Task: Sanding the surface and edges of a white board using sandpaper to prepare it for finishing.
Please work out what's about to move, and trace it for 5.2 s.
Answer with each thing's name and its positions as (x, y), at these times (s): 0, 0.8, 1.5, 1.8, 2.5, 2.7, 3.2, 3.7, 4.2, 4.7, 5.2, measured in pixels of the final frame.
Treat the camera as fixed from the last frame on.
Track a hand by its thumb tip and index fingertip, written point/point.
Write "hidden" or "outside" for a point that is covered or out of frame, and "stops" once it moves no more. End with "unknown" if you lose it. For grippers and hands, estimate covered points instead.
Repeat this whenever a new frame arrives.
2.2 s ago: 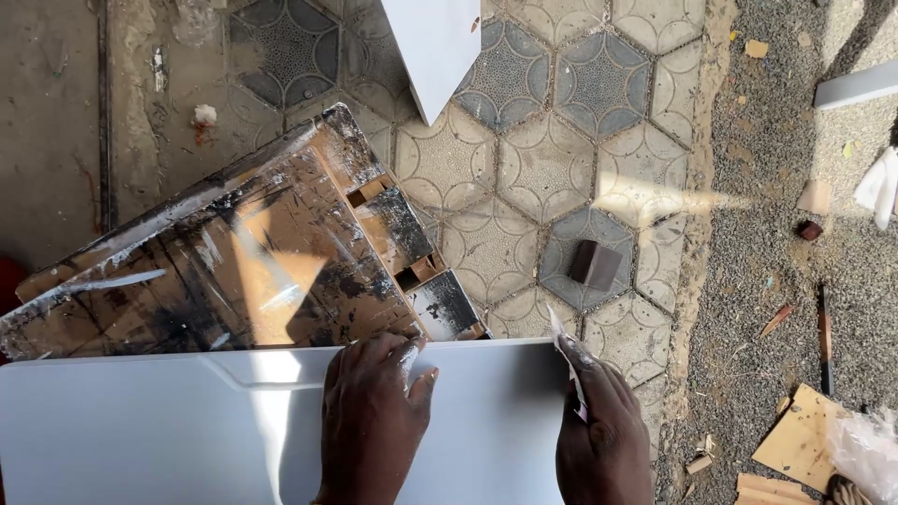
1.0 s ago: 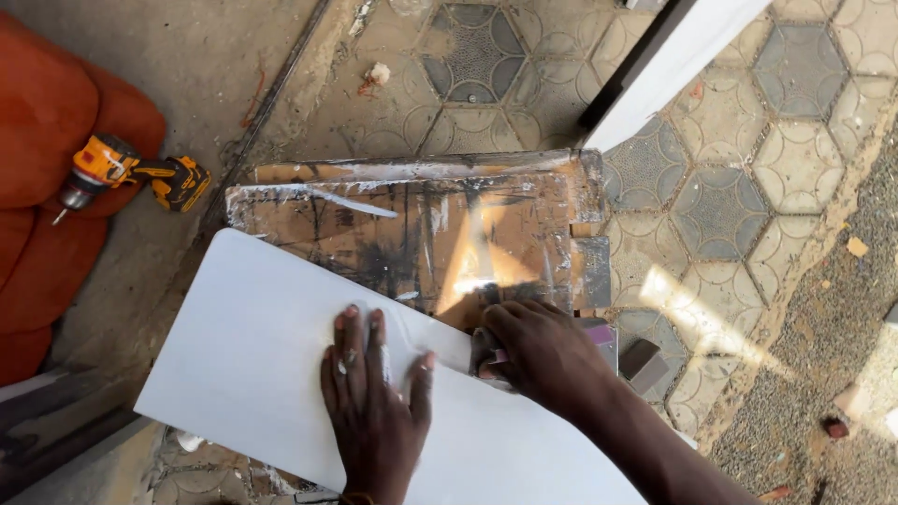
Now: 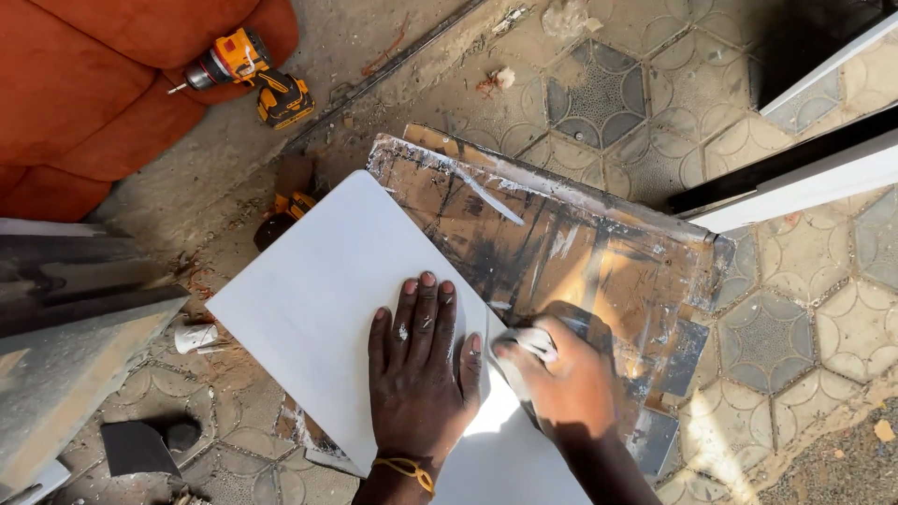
white board with a recessed handle notch: (428, 386) (435, 391) (444, 408) (441, 420) (432, 407) (427, 430) (490, 486) outside (502, 504) (506, 489) (517, 490)
folded dark grey and purple sandpaper: (530, 362) (520, 343) (533, 352) (531, 453) (495, 434) (507, 459) outside outside outside outside outside
left hand: (474, 335)/(446, 284) (469, 339)/(444, 285) (471, 340)/(446, 289) (467, 349)/(455, 293) (468, 342)/(495, 317) (476, 378)/(505, 344) (442, 475)/(430, 408) outside/(357, 502) (329, 464)/(335, 473) (328, 457)/(340, 449) (364, 452)/(371, 473)
right hand: (496, 342)/(517, 339) (494, 315)/(510, 320) (498, 349)/(523, 328) (514, 432)/(526, 393) (468, 417)/(493, 396) (483, 433)/(493, 418) outside/(561, 501) outside outside outside outside

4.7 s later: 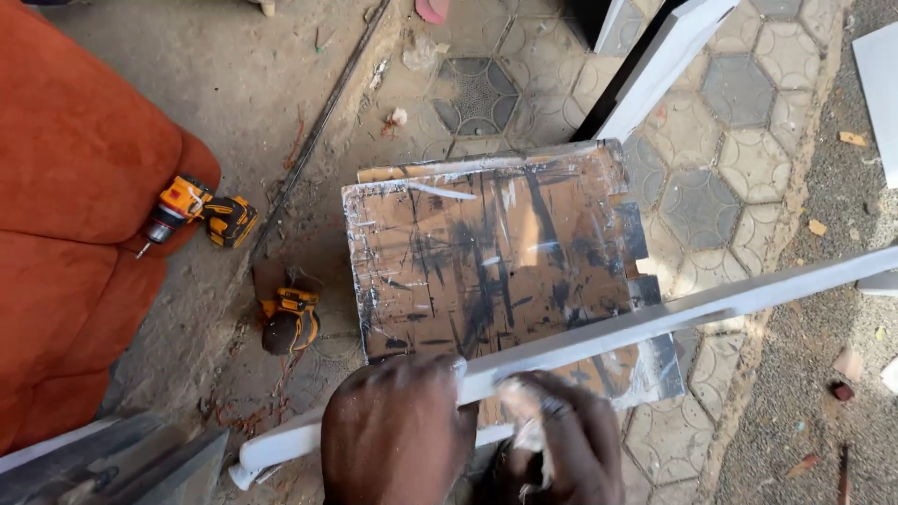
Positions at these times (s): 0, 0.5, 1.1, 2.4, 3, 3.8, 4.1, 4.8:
white board with a recessed handle notch: (568, 353) (575, 350) (611, 361) (623, 372) (614, 371) (595, 386) (582, 372) (584, 381)
folded dark grey and purple sandpaper: (530, 428) (562, 420) (588, 421) (593, 467) (573, 441) (727, 409) (723, 400) (787, 420)
left hand: (445, 406)/(450, 398) (466, 389)/(479, 402) (501, 419)/(478, 421) (500, 418)/(482, 426) (498, 425)/(481, 429) (623, 384)/(613, 396) (605, 385)/(599, 367) (603, 399)/(591, 395)
right hand: (518, 428)/(506, 382) (553, 382)/(547, 373) (585, 409)/(582, 404) (553, 445)/(534, 448) (553, 416)/(555, 434) (745, 371)/(734, 404) (749, 371)/(731, 403) (830, 381)/(822, 423)

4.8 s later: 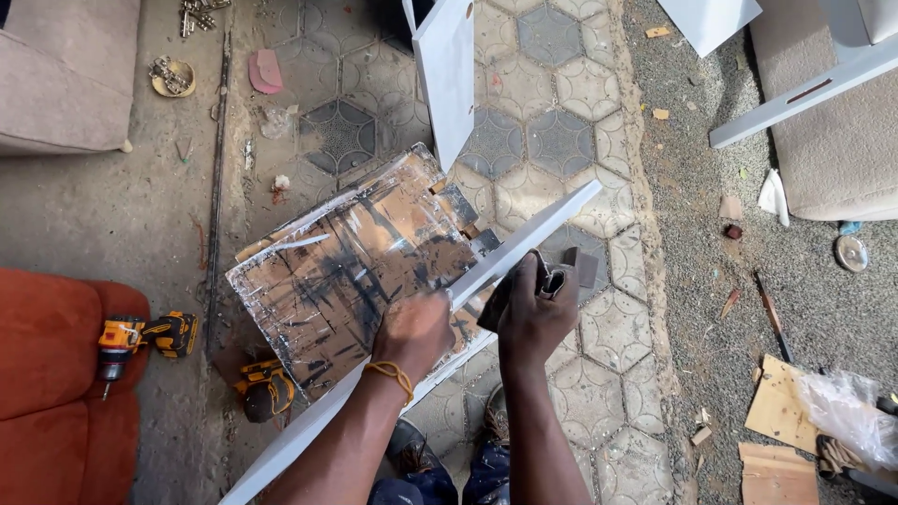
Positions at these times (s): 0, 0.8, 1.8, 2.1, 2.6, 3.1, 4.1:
white board with a recessed handle notch: (428, 325) (432, 322) (423, 324) (431, 314) (431, 313) (426, 321) (392, 338)
folded dark grey and purple sandpaper: (522, 292) (488, 320) (507, 310) (404, 390) (344, 467) (349, 467) (340, 455)
left hand: (443, 331)/(438, 332) (441, 332)/(439, 343) (407, 364)/(400, 365) (312, 446)/(296, 434) (314, 447)/(302, 441) (308, 444)/(302, 431) (246, 494)/(246, 458)
right hand: (534, 257)/(541, 284) (484, 276)/(498, 295) (486, 263)/(503, 274) (398, 335)/(419, 359) (334, 407)/(355, 432) (330, 418)/(367, 414) (328, 399)/(353, 419)

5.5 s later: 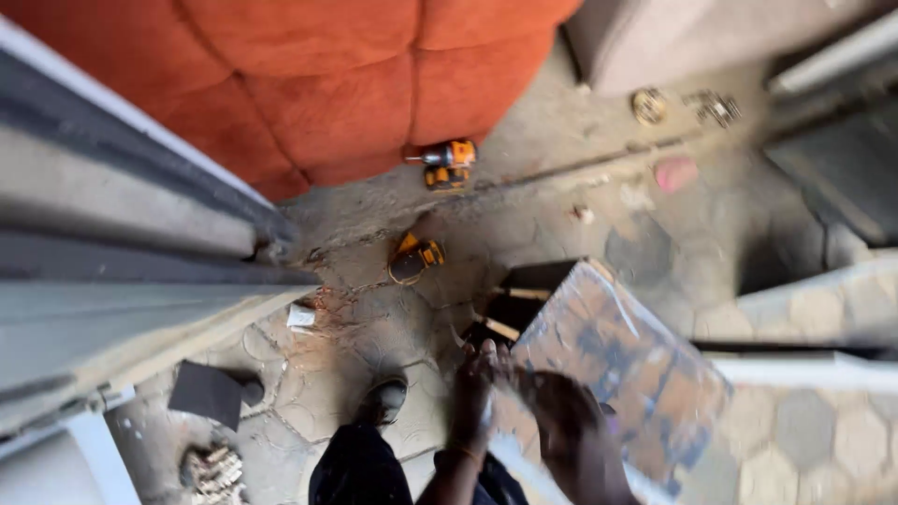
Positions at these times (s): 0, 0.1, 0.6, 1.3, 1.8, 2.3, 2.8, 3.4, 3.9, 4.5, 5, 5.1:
white board with a recessed handle notch: (568, 456) (557, 455) (590, 435) (592, 433) (597, 434) (616, 428) (604, 419) (602, 418) (604, 417) (629, 423) (660, 457) (658, 461)
folded dark grey and purple sandpaper: (558, 400) (580, 389) (574, 350) (567, 365) (569, 380) (569, 358) (600, 361) (584, 347) (603, 349) (708, 340) (637, 371) (630, 372)
left hand: (489, 349)/(491, 342) (488, 349)/(503, 349) (489, 353)/(494, 342) (507, 356)/(510, 345) (506, 353)/(515, 368) (494, 335)/(514, 355) (496, 332)/(516, 349) (495, 330)/(515, 348) (501, 327)/(526, 351) (508, 329)/(525, 352) (556, 357)/(565, 346) (551, 352)/(563, 350)
right hand: (546, 408)/(525, 379) (549, 438)/(521, 399) (528, 380)/(500, 377) (563, 403)/(523, 389) (576, 399)/(540, 395) (570, 368)/(561, 378) (614, 386)/(578, 372) (584, 362)/(546, 354) (604, 375)/(574, 355) (714, 356)/(691, 326) (642, 364)/(631, 344) (639, 368)/(633, 347)

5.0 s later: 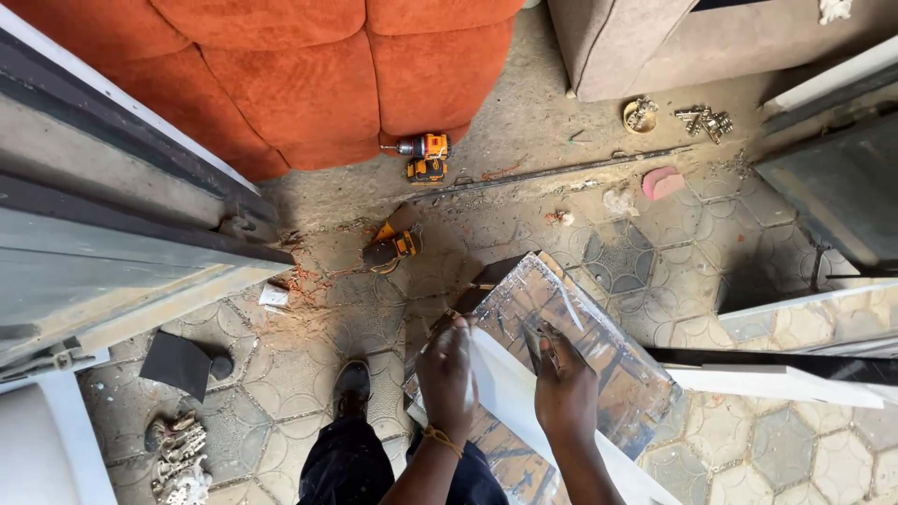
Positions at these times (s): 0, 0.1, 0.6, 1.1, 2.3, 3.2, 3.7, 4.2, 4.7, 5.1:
white board with a recessed handle notch: (547, 428) (546, 432) (579, 462) (582, 456) (562, 410) (543, 392) (552, 396) (563, 395) (552, 398) (553, 401)
folded dark grey and purple sandpaper: (544, 348) (538, 349) (544, 411) outside (569, 448) (602, 404) (628, 459) (570, 432) (718, 440) (701, 439)
left hand: (457, 325)/(476, 319) (454, 321)/(474, 323) (468, 333)/(467, 329) (479, 331)/(462, 350) (514, 318)/(504, 300) (462, 276)/(461, 281) (514, 333)/(503, 292) (543, 363)/(541, 328) (521, 370)/(528, 338) (524, 371)/(532, 343)
right hand: (546, 340)/(544, 322) (543, 344)/(546, 326) (512, 449)/(516, 396) outside/(619, 473) (608, 450)/(616, 448) (575, 380)/(608, 377) (628, 424)/(657, 442) (613, 431)/(645, 437) (695, 406)/(724, 411) (701, 411)/(727, 422)

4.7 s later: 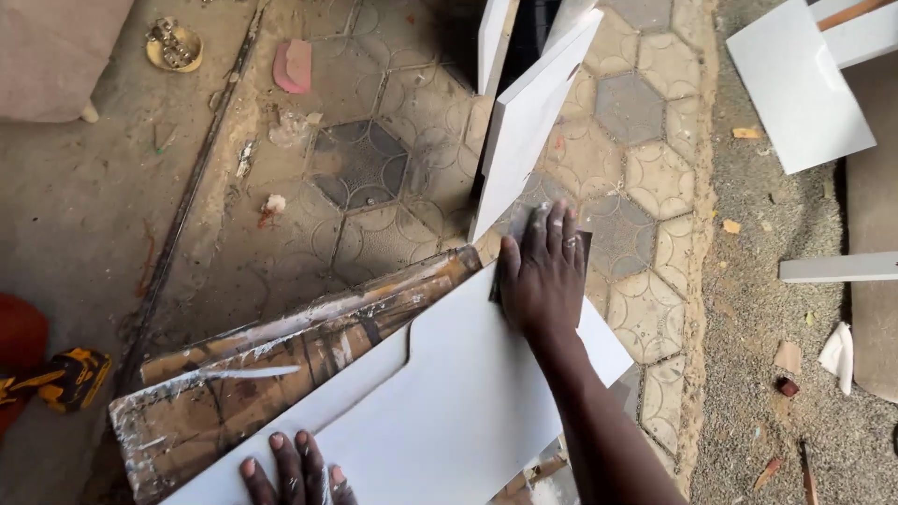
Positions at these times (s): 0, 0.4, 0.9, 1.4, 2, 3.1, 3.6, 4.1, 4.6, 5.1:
white board with a recessed handle notch: (407, 428) (408, 436) (396, 451) (385, 465) (380, 464) outside outside outside outside outside
folded dark grey and purple sandpaper: (543, 260) (538, 271) (409, 468) outside outside outside outside outside outside outside
left hand: (337, 470)/(301, 432) (338, 470)/(305, 436) (327, 490)/(304, 450) outside outside outside unknown
right hand: (487, 262)/(512, 224) (502, 253)/(536, 218) (448, 409)/(477, 356) outside outside outside/(382, 450) outside outside outside outside/(443, 487)

